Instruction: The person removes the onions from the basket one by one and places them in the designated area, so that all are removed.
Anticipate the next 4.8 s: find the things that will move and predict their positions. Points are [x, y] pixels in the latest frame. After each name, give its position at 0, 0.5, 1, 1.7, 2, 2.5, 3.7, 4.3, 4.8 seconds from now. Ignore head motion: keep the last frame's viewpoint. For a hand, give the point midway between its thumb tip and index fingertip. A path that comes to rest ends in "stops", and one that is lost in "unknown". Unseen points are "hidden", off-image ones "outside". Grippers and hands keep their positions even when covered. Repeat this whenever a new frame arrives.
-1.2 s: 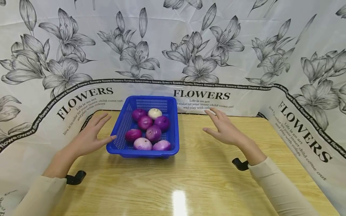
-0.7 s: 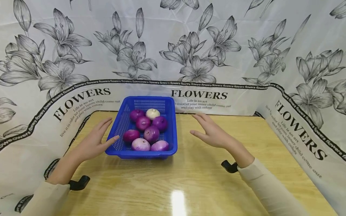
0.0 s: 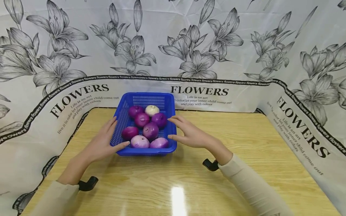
light purple oval onion: [159, 144] [159, 144] [159, 144] [157, 143] [157, 143] [157, 143] [168, 122] [177, 117] [186, 117]
right hand: [173, 127] [163, 137] [161, 143] [162, 144] [160, 143] [160, 144] [170, 122] [179, 118] [187, 116]

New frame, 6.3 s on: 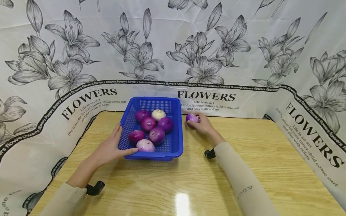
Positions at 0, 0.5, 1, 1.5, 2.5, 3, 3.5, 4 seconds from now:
right hand: [196, 117] [202, 115] [195, 118] [188, 121] [165, 134] [156, 142] [150, 144] [146, 147]

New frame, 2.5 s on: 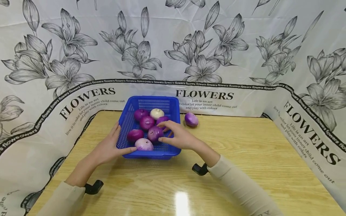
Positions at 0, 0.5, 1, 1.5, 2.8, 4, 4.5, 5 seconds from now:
pale pink and purple onion: [144, 145] [144, 145] [144, 145] [142, 145] [147, 137] [178, 121] [191, 115] [203, 115]
right hand: [163, 133] [155, 140] [148, 143] [145, 146] [150, 136] [181, 119] [195, 114] [206, 113]

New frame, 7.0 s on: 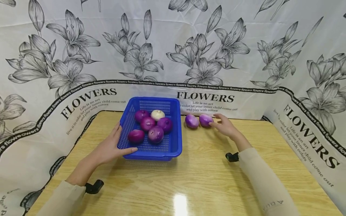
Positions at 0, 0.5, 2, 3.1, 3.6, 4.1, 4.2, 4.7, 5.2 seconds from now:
round purple onion with pale patch: [156, 134] [156, 134] [156, 134] [155, 135] [157, 128] [181, 123] [186, 124] [203, 119] [218, 118]
right hand: [216, 118] [208, 118] [160, 132] [159, 136] [163, 129] [187, 124] [191, 125] [208, 120] [223, 117]

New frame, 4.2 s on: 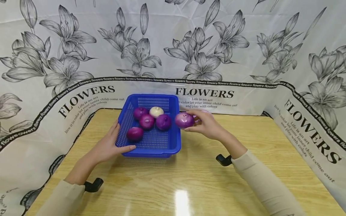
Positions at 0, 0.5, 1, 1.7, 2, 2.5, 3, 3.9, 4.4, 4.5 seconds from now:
round purple onion with pale patch: [184, 121] [201, 115] [217, 114] [224, 119] [223, 119] [220, 118] stops
right hand: [189, 122] [207, 117] [222, 113] [229, 116] [228, 117] [231, 114] [217, 110] [171, 124] [149, 129] [146, 129]

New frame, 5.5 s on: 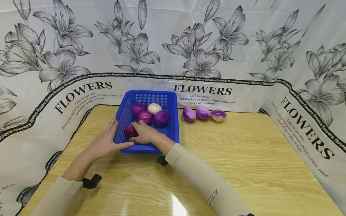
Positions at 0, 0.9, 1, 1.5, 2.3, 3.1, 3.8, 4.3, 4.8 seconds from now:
dark magenta oval onion: [131, 131] [131, 132] [135, 129] [151, 127] [174, 122] [184, 121] [192, 125] [191, 128] [190, 128]
right hand: [136, 130] [135, 131] [139, 128] [154, 127] [177, 123] [189, 120] [197, 125] stops

